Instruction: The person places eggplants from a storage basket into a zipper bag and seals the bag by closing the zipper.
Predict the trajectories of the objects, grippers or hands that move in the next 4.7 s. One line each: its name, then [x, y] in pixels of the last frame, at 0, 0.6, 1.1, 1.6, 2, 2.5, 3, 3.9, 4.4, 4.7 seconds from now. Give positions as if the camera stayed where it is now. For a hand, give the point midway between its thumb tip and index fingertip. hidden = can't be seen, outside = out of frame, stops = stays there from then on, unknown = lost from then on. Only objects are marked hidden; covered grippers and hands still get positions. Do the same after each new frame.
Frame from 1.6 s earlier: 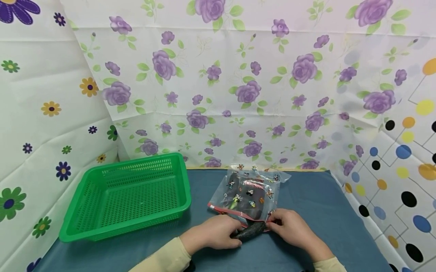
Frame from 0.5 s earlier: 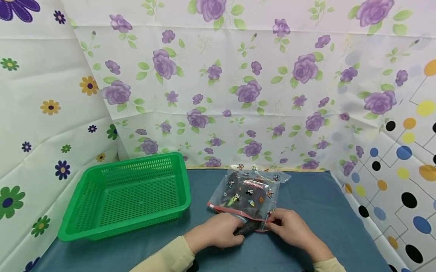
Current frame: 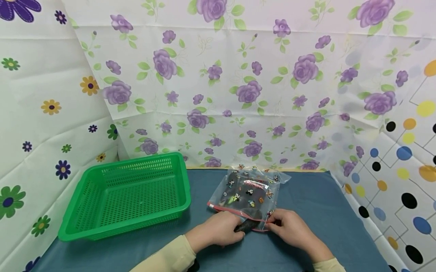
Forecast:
dark purple eggplant with green stem: [252, 223] [253, 221] [255, 219] [257, 215] [259, 212] [260, 209] [262, 207] [264, 203] stops
left hand: [237, 232] [239, 230] [235, 230] [237, 230] [238, 230] [239, 228] [240, 224] [241, 219] [243, 210] [242, 211]

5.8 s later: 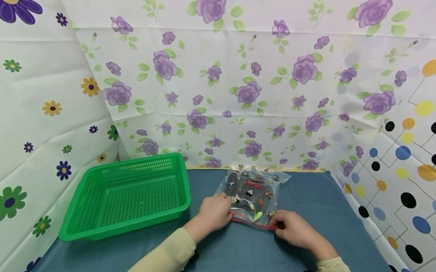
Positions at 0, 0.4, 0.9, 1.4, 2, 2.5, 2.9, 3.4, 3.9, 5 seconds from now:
left hand: [226, 208] [221, 211] [216, 211] [217, 212] [222, 211] [224, 210] [225, 212] stops
right hand: [269, 227] [273, 225] [277, 221] [280, 219] [283, 217] [270, 218] [254, 220] [235, 215] [230, 214] [231, 215]

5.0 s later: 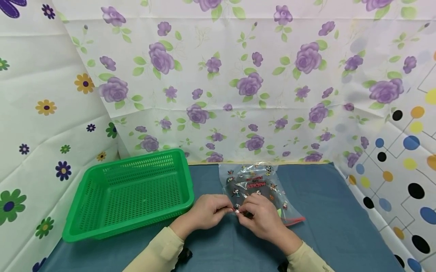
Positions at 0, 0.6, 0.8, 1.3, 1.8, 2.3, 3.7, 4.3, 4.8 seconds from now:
left hand: [231, 209] [227, 203] [227, 203] [226, 200] [225, 200] [225, 199] [222, 196] stops
right hand: [235, 212] [243, 209] [245, 209] [248, 210] [254, 211] [261, 213] [282, 214] [289, 214] [291, 214]

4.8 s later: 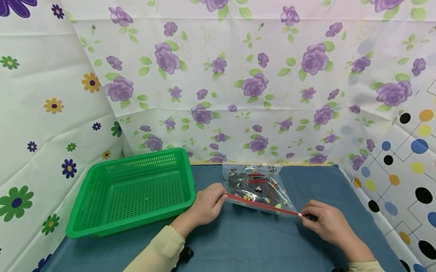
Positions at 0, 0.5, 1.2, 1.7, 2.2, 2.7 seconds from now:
left hand: [224, 196] [224, 196] [225, 198] [225, 200] [225, 204] [225, 208]

